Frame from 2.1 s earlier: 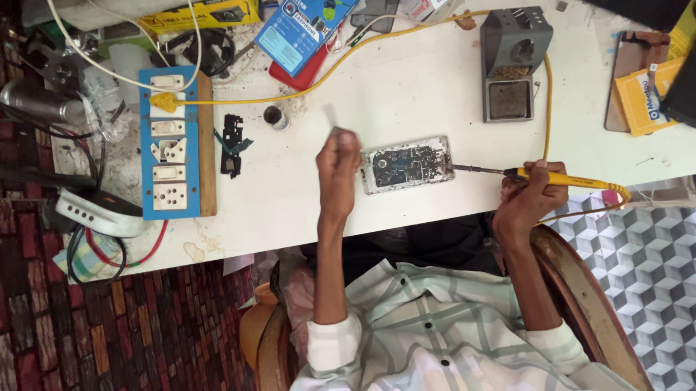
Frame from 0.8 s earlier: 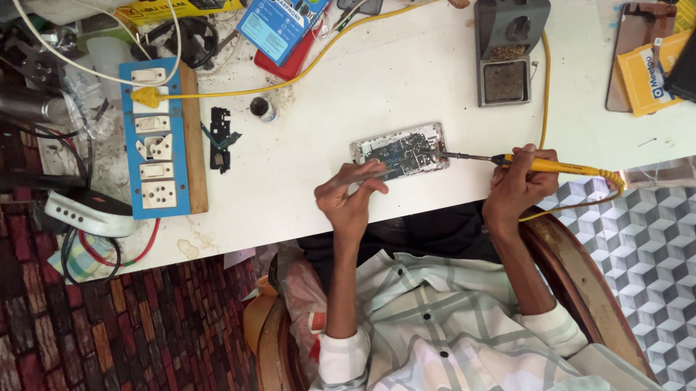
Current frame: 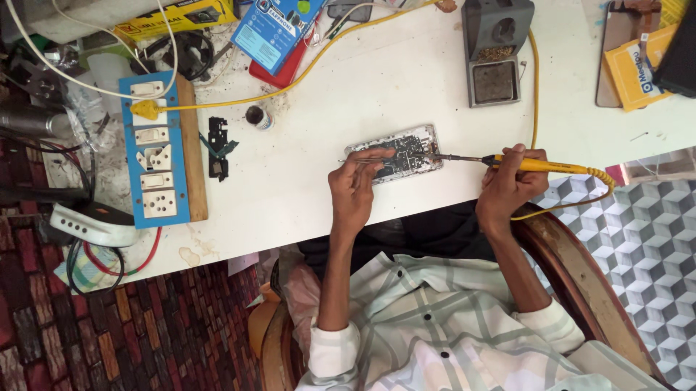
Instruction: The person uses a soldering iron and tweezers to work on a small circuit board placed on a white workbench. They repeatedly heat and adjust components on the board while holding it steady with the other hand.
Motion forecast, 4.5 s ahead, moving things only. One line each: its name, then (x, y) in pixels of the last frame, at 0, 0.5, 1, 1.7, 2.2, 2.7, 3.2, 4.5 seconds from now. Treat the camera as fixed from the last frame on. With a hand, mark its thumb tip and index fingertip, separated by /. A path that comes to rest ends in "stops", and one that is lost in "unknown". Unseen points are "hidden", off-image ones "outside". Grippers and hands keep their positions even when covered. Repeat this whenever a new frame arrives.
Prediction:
yellow soldering iron: (523, 164) (523, 159) (516, 163) (510, 163) (511, 162) (520, 157) (516, 149) (527, 141)
metal tweezers: (365, 161) (364, 166) (363, 168) (362, 170) (364, 170) (365, 173) (364, 172) (367, 100)
left hand: (375, 161)/(382, 150) (371, 162)/(378, 166) (372, 163)/(381, 159) (372, 166)/(382, 159) (374, 166)/(383, 161) (374, 170)/(384, 163) (373, 170)/(383, 160) (378, 95)/(386, 93)
right hand: (520, 145)/(510, 158) (528, 141)/(513, 159) (519, 146)/(513, 160) (516, 149)/(505, 158) (514, 149)/(504, 158) (530, 139)/(516, 152) (518, 130)/(516, 152) (545, 126)/(528, 142)

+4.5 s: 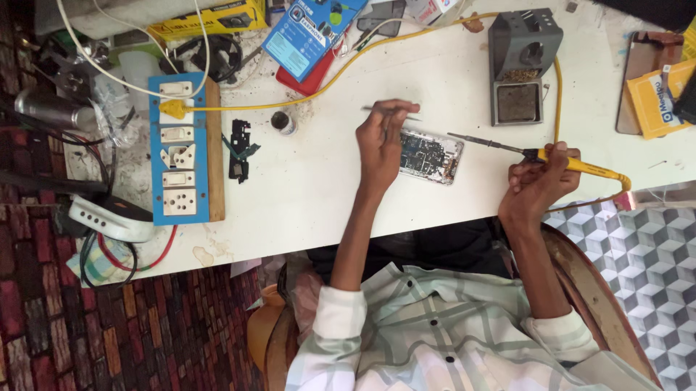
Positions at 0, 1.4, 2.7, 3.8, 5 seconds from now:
yellow soldering iron: (546, 156) (527, 155) (523, 159) stops
metal tweezers: (391, 113) (357, 155) (375, 170) stops
opened phone with exposed circuit board: (419, 154) (404, 160) stops
left hand: (402, 109)/(410, 107) (374, 152)/(376, 144) (387, 169)/(392, 169) stops
right hand: (565, 143)/(547, 158) (515, 138)/(515, 154) (513, 142)/(513, 158) stops

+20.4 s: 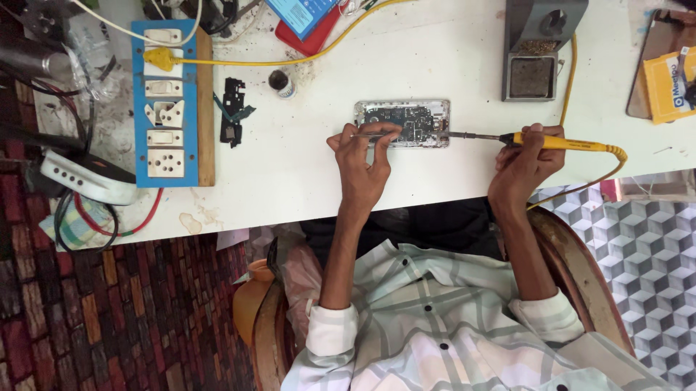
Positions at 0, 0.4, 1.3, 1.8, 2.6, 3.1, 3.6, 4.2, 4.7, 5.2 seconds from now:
right hand: (539, 124)/(531, 140) (535, 120)/(530, 135) (521, 116)/(519, 132) (524, 119)/(522, 136) stops

